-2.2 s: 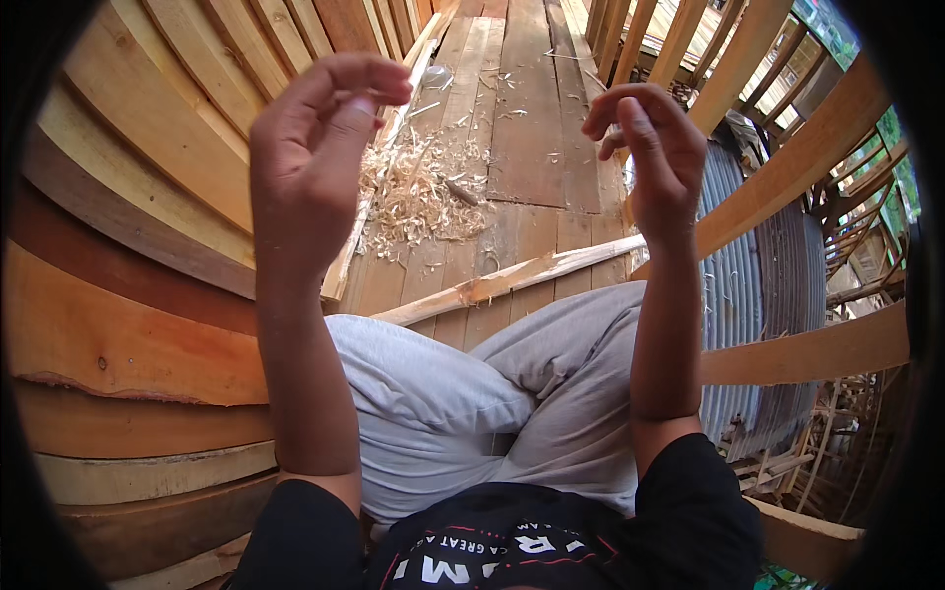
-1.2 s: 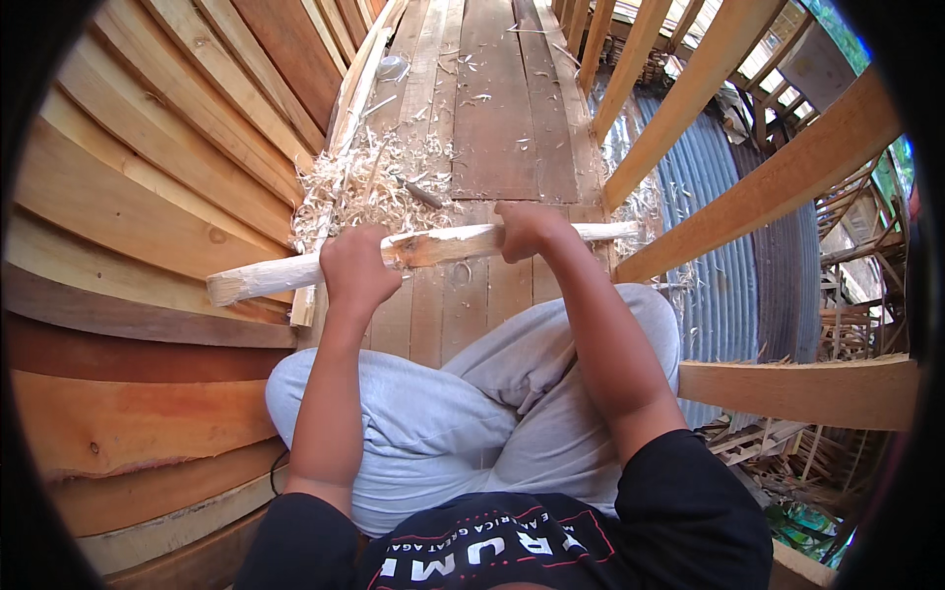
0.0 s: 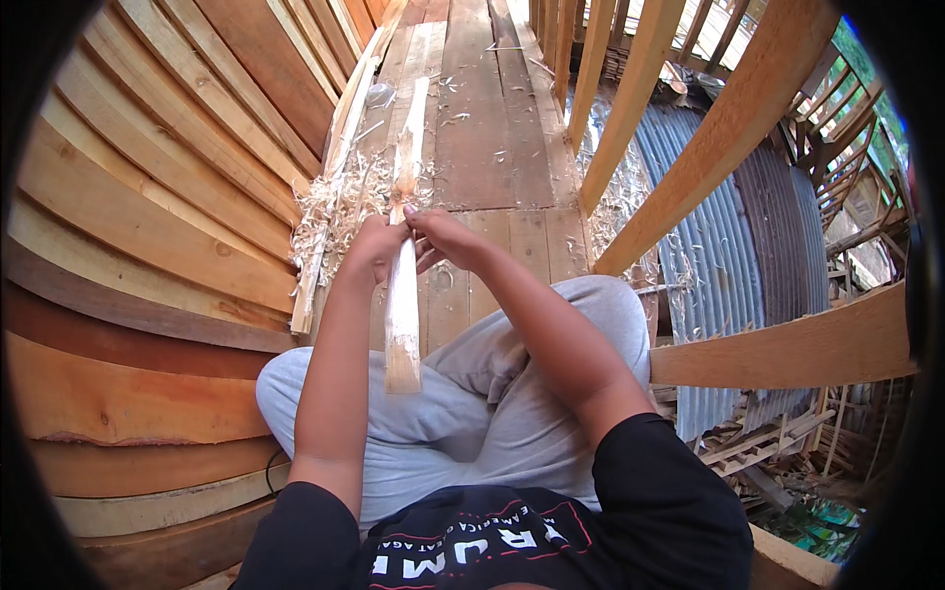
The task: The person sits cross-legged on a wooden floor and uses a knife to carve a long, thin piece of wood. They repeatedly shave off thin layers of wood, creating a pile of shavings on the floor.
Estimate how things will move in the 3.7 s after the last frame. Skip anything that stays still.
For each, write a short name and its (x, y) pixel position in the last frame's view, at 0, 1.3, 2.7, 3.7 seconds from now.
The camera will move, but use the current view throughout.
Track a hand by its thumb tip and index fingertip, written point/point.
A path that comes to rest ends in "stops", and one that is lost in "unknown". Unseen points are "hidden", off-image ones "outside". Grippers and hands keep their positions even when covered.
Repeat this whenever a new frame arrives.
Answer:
long pale wooden stick: (403, 199) (395, 226) (440, 213) (407, 222)
dark-handled carving knife: (397, 207) (397, 207) hidden (383, 157)
left hand: (414, 218)/(416, 230) (393, 261)/(399, 265) (490, 288)/(463, 257) (451, 272)/(439, 250)
right hand: (404, 210)/(401, 238) outside (416, 212)/(419, 211) (451, 153)/(447, 138)

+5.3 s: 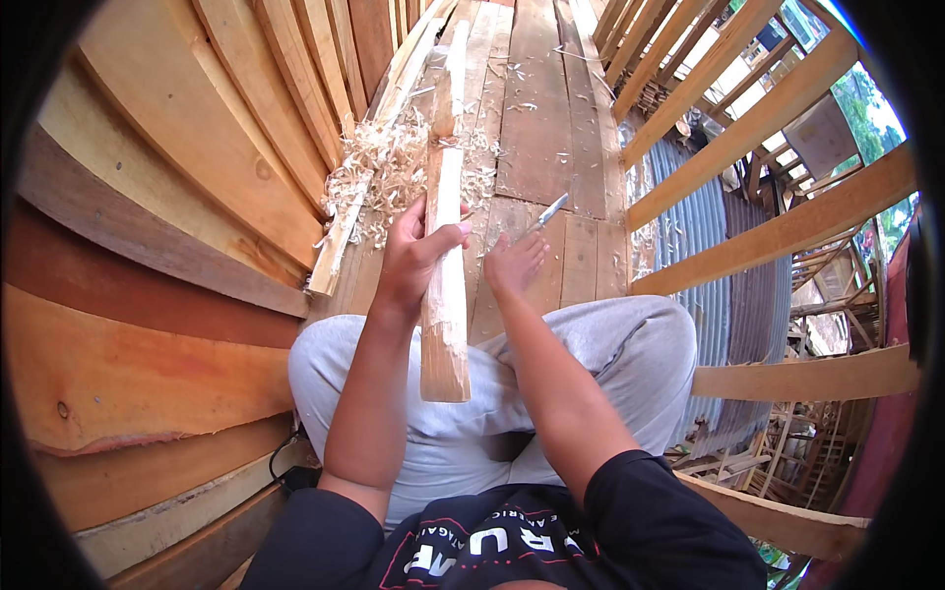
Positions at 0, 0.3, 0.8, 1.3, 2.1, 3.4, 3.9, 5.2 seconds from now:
long pale wooden stick: (444, 170) (471, 162) (492, 160) (477, 163) (483, 170) (526, 204) (499, 204) (502, 207)
dark-handled carving knife: (537, 223) (512, 204) (512, 204) (512, 204) hidden (583, 167) (536, 186) hidden
left hand: (469, 229)/(464, 207) (497, 244)/(489, 219) (509, 249)/(501, 211) (491, 235)/(488, 215) (483, 241)/(480, 221) (502, 268)/(506, 238) (466, 234)/(501, 244) (478, 237)/(500, 237)
right hand: (505, 238)/(541, 233) (470, 238)/(509, 230) (401, 170)/(414, 155) (418, 172)/(434, 160) (522, 183)/(522, 181) (540, 177)/(539, 202) (536, 208)/(544, 210) (823, 246)/(785, 277)

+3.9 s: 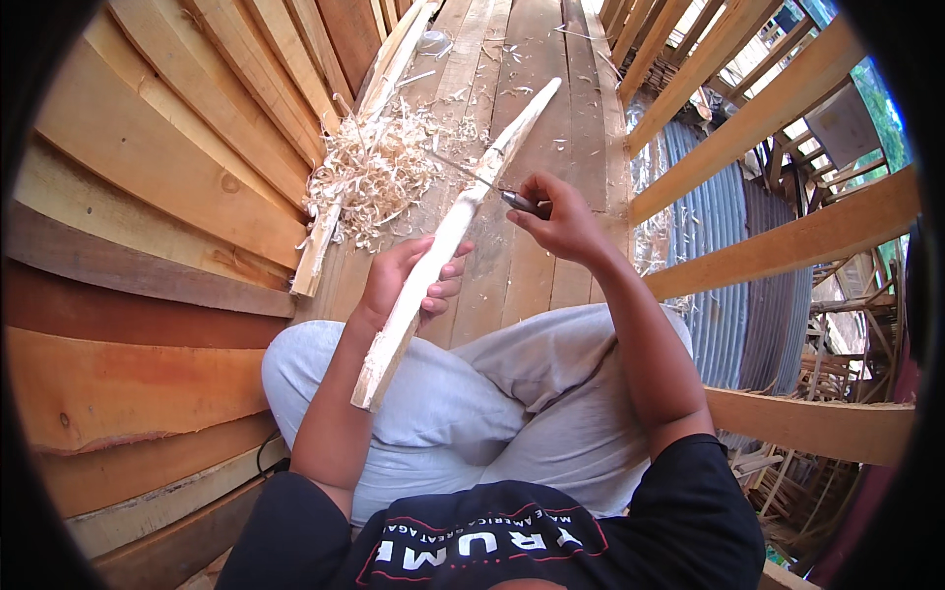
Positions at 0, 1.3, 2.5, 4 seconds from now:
long pale wooden stick: (467, 204) (470, 206) (484, 191) (486, 185)
dark-handled carving knife: (492, 186) hidden hidden (476, 201)
left hand: (429, 238)/(471, 246) (441, 241)/(471, 238) (430, 241)/(460, 243) (428, 245)/(469, 266)
right hand: (515, 204)/(526, 205) (851, 288)/(792, 324) unknown

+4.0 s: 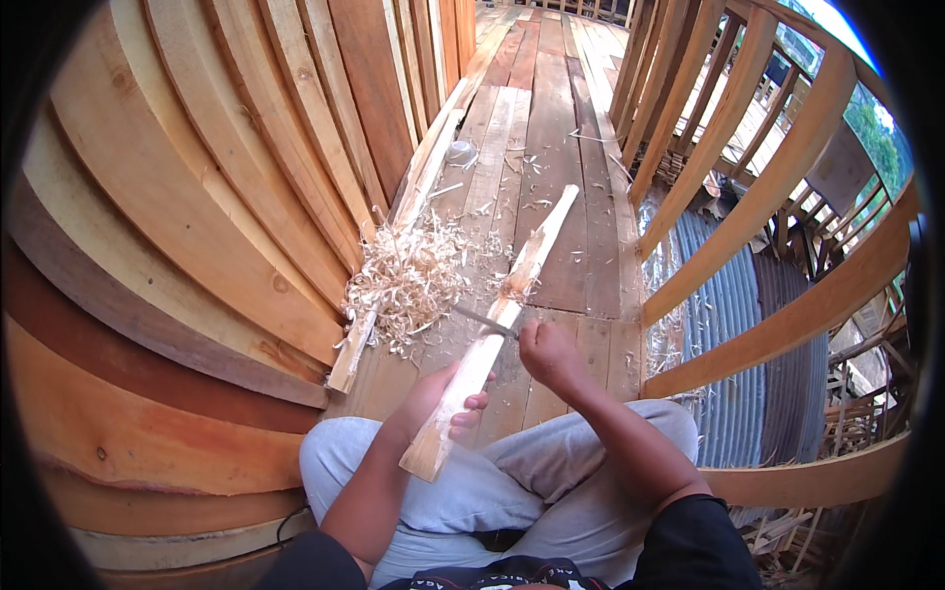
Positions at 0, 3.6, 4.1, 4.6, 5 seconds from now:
dark-handled carving knife: (499, 327) (511, 305) (507, 295) (476, 337) (501, 314)
right hand: (530, 318)/(534, 342) (483, 333)/(503, 349) (484, 321)/(496, 344) (514, 320)/(523, 345) (524, 308)/(535, 331)

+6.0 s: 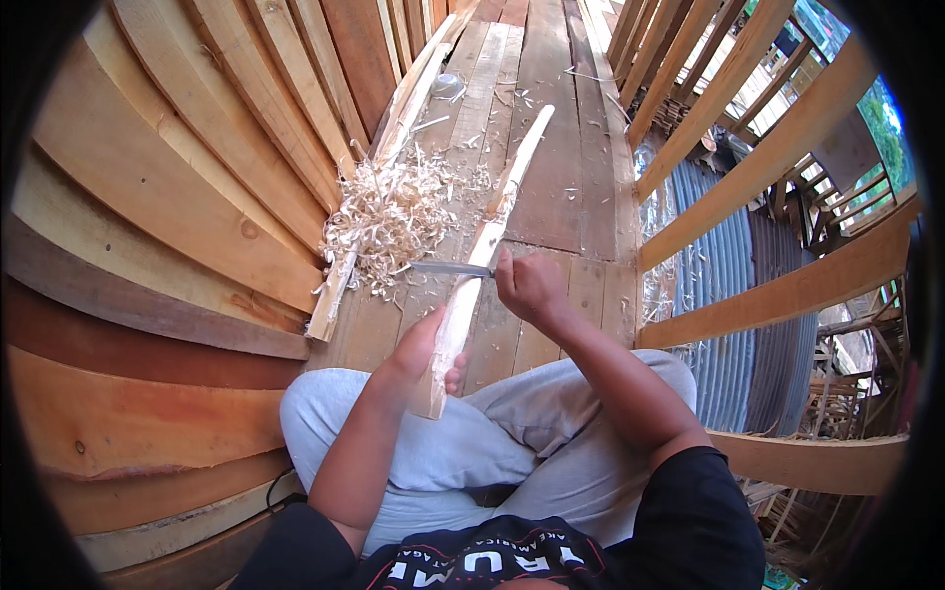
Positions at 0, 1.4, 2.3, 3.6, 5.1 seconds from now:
dark-handled carving knife: (471, 270) (486, 227) (492, 221) (520, 199) (492, 194)
right hand: (514, 242)/(521, 267) (521, 234)/(525, 260) (519, 222)/(526, 246) (544, 208)/(539, 218) (528, 194)/(536, 219)

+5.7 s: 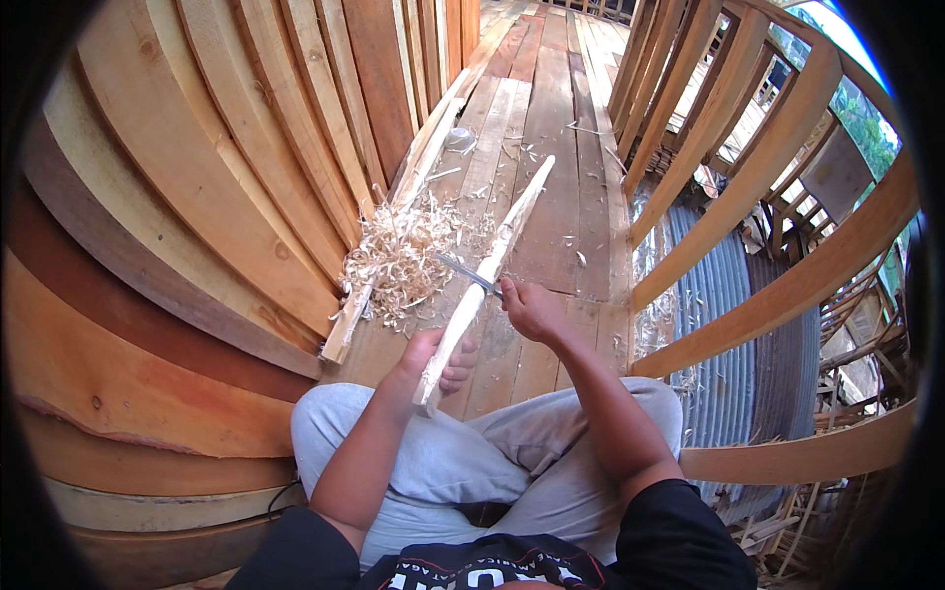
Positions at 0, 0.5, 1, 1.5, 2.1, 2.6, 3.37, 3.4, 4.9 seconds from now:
long pale wooden stick: (492, 265) (490, 269) (496, 265) (486, 264) (517, 281) (514, 276) (498, 273) (499, 274) (488, 274)
dark-handled carving knife: (483, 282) (475, 312) (484, 285) (480, 296) (511, 302) (496, 295) (488, 283) (484, 295) (480, 307)
left hand: (456, 326)/(466, 347) (464, 335)/(470, 351) (469, 331)/(474, 347) (442, 304)/(474, 335) (476, 321)/(495, 355) (473, 324)/(490, 355) (466, 320)/(483, 353) (466, 320)/(483, 353) (457, 329)/(477, 358)
right hand: (502, 284)/(509, 302) (500, 304)/(510, 328) (510, 281)/(517, 303) (504, 287)/(513, 312) (532, 299)/(545, 315) (522, 291)/(530, 310) stops

